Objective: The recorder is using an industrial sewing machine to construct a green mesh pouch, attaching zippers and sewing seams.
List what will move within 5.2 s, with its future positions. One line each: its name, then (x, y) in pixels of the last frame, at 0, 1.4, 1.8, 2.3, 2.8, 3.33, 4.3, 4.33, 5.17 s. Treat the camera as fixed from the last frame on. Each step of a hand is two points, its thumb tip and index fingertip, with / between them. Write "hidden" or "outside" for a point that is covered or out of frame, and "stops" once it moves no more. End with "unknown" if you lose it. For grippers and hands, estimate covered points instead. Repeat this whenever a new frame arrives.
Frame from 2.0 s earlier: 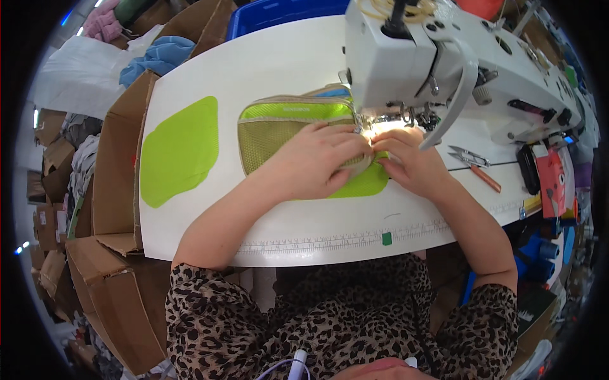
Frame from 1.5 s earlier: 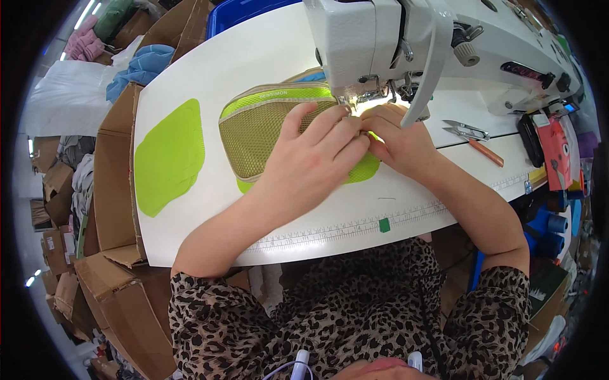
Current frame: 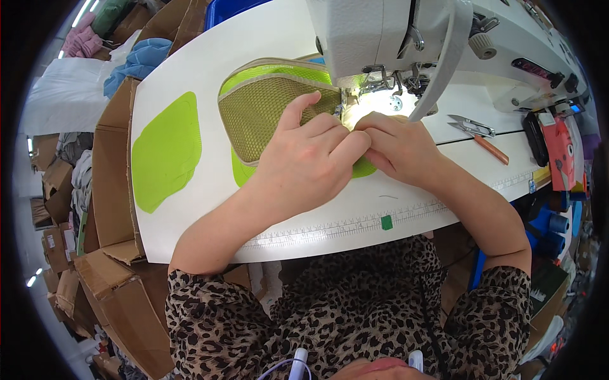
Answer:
green mesh pouch with beige trim: (284, 116) (283, 125) (281, 127) (279, 129) (281, 129) (285, 127) (284, 132) (284, 134) (287, 120)
left hand: (338, 151)/(353, 147) (327, 163)/(339, 132) (334, 166)/(347, 129) (333, 166)/(341, 129) (329, 164)/(345, 126) (325, 164)/(347, 127) (335, 166)/(350, 129) (336, 167)/(349, 129) (331, 146)/(345, 116)
right hand: (359, 154)/(363, 143) (365, 167)/(363, 160) (368, 167)/(369, 159) (367, 171)/(367, 163) (369, 173)/(368, 167) (366, 172)/(366, 164) (381, 166)/(375, 158) (382, 165)/(374, 158) (377, 154)/(373, 146)

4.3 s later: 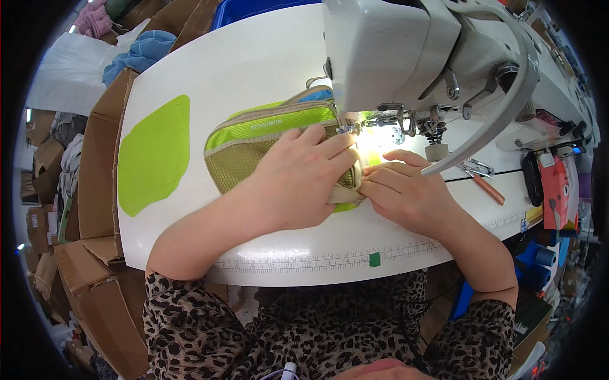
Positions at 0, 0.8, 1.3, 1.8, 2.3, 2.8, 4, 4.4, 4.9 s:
green mesh pouch with beige trim: (282, 154) (287, 139) (278, 132) (276, 138) (277, 134) (277, 137) (278, 140) (283, 119) (283, 94)
left hand: (332, 195)/(351, 157) (329, 172)/(348, 142) (329, 156)/(342, 133) (339, 173)/(349, 159) (335, 170)/(344, 157) (335, 181)/(342, 175) (349, 207)/(357, 196) (339, 199)/(348, 180) (335, 163)/(347, 154)
right hand: (379, 197)/(372, 190) (375, 185)/(372, 177) (374, 175)/(367, 166) (376, 176)/(370, 168) (372, 175)/(365, 167) (367, 182)/(365, 166) (372, 176)/(369, 165) (369, 159)/(376, 152) (379, 143)/(382, 140)

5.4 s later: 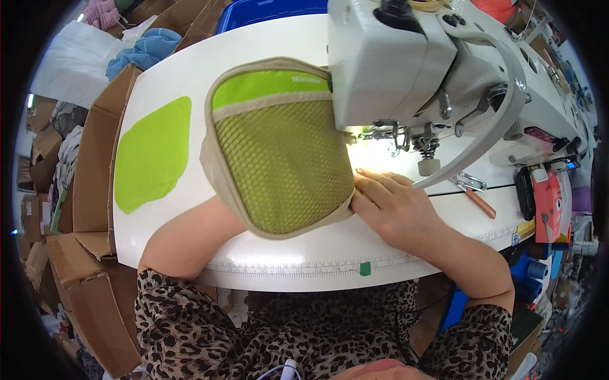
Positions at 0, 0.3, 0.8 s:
left hand: (325, 173)/(336, 142) (319, 173)/(328, 150) (320, 181)/(331, 155)

